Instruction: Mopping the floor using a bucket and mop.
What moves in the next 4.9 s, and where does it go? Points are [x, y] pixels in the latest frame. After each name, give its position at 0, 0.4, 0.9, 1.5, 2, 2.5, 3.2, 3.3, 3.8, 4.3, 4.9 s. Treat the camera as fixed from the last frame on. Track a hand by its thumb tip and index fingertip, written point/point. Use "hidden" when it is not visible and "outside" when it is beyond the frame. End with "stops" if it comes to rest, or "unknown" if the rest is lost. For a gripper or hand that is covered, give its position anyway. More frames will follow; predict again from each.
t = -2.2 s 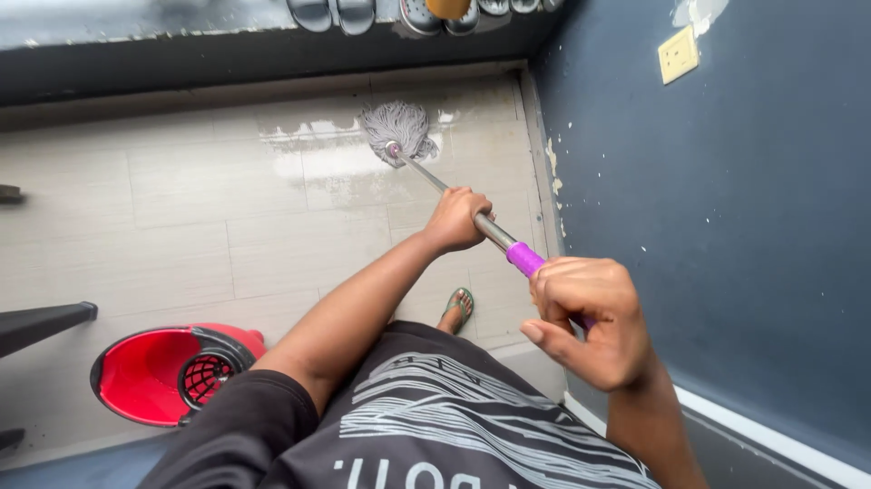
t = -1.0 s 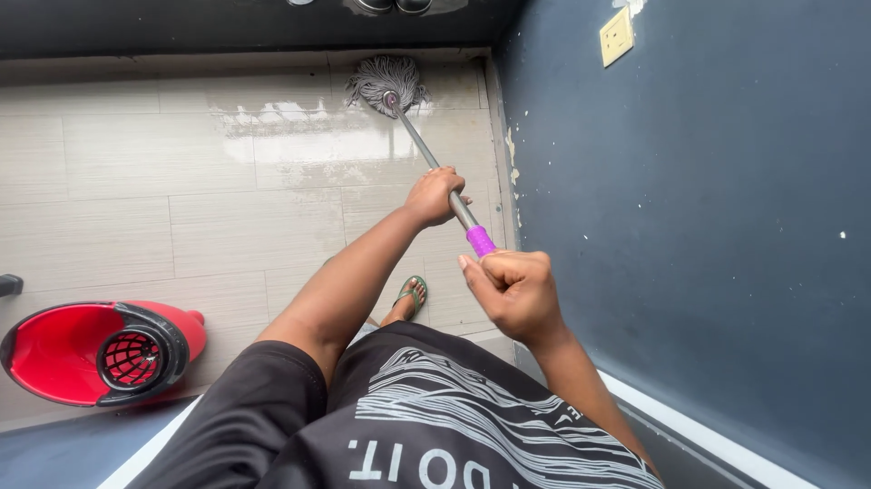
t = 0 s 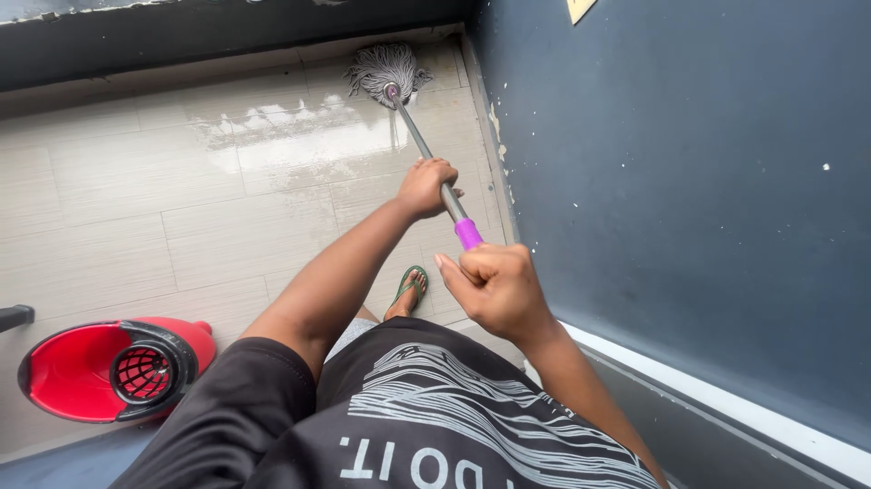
string mop with purple grip: [425, 151] [436, 164] [441, 150] [459, 149] [478, 171] [480, 157] [501, 198] [501, 204] [450, 196] [355, 193] [258, 196]
left hand: [459, 197]/[444, 193] [480, 210]/[468, 209] [475, 205]/[463, 197] [479, 198]/[481, 190] [508, 228]/[498, 213] [507, 207]/[495, 195] [550, 252]/[529, 238] [547, 253]/[528, 241] [522, 236]/[497, 240] [430, 227]/[436, 226] [369, 227]/[350, 223]
right hand: [440, 260]/[487, 287] [478, 280]/[536, 308] [459, 266]/[502, 295] [483, 244]/[522, 280] [511, 289]/[555, 326] [506, 256]/[540, 291] [586, 309]/[594, 361] [595, 306]/[604, 368] [623, 283]/[629, 357] [525, 248]/[531, 325] [355, 270]/[371, 332]

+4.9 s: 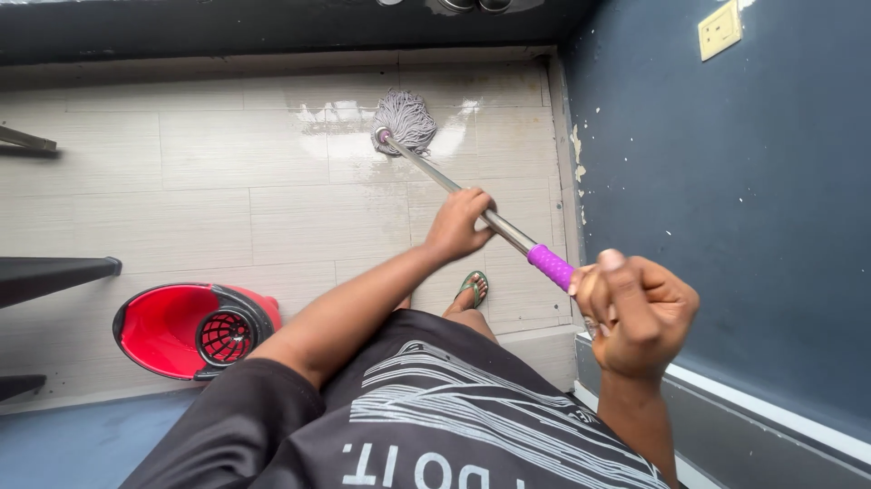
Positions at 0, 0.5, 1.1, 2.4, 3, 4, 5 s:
string mop with purple grip: [446, 183] [434, 181] [461, 164] [469, 197] [405, 173] [408, 185] [333, 183]
left hand: [509, 226]/[488, 220] [498, 216]/[470, 224] [515, 195]/[495, 198] [521, 208]/[501, 219] [469, 197]/[453, 201] [469, 198]/[455, 208] [422, 206]/[410, 215]
right hand: [608, 257]/[617, 315] [518, 295]/[559, 321] [552, 244]/[603, 282] [581, 307]/[639, 321] [486, 254]/[521, 291] [506, 266]/[538, 297] [405, 264]/[436, 312]

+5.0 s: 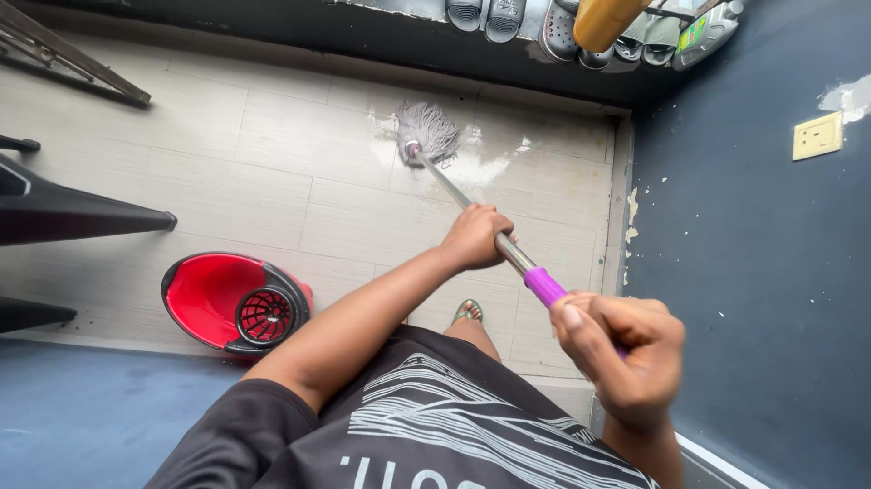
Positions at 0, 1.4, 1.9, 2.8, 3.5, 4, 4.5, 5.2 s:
string mop with purple grip: [461, 200] [428, 164] [398, 161] [347, 163] [357, 153] [358, 160] [322, 134] [299, 49]
left hand: [514, 236]/[500, 241] [479, 203]/[465, 206] [475, 208]/[456, 215] [433, 206]/[426, 209] [427, 182]/[422, 188] [445, 180]/[429, 186] [396, 133]/[387, 144] [340, 168]/[330, 159]
right hand: [575, 301]/[598, 353] [519, 248]/[548, 288] [492, 222]/[522, 276] [422, 173]/[433, 249] [421, 205]/[436, 254] [433, 209]/[450, 258] [294, 12]/[338, 64] outside

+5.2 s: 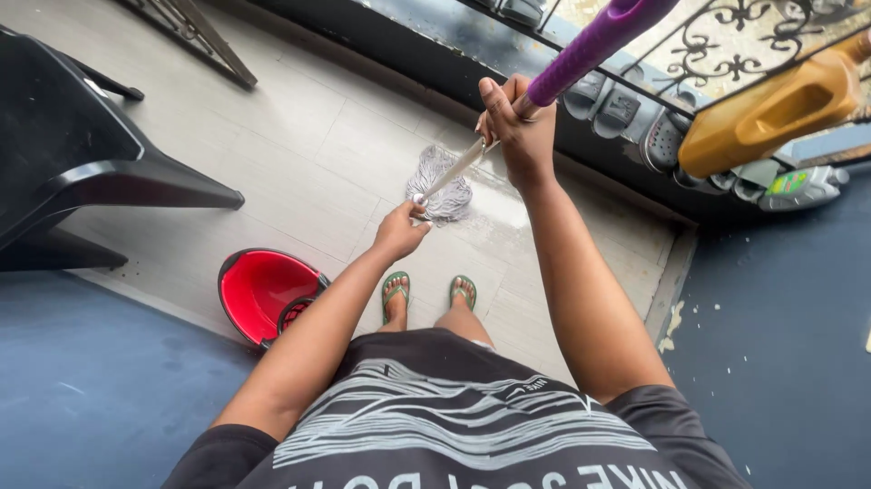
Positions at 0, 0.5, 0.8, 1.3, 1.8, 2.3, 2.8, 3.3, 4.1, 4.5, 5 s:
string mop with purple grip: [470, 158] [496, 133] [503, 141] [466, 91] [370, 156] [157, 282] [111, 338] [178, 336] [124, 340] [140, 308] [152, 319]
left hand: [431, 225]/[422, 212] [448, 219]/[440, 212] [486, 186]/[474, 166] [470, 139]/[451, 127] [388, 148]/[366, 156] [173, 257]/[160, 279] [164, 296]/[161, 303] [224, 325]/[204, 324] [216, 330]/[207, 326] [232, 334]/[225, 331] [214, 320]/[202, 318]
right hand: [485, 81]/[505, 114] [491, 75]/[509, 104] [507, 88]/[521, 113] outside/[469, 6] [260, 111]/[293, 121] outside/[65, 208] outside [112, 340]/[154, 328] [90, 354]/[73, 360] [82, 318]/[75, 321] [99, 339]/[139, 326]

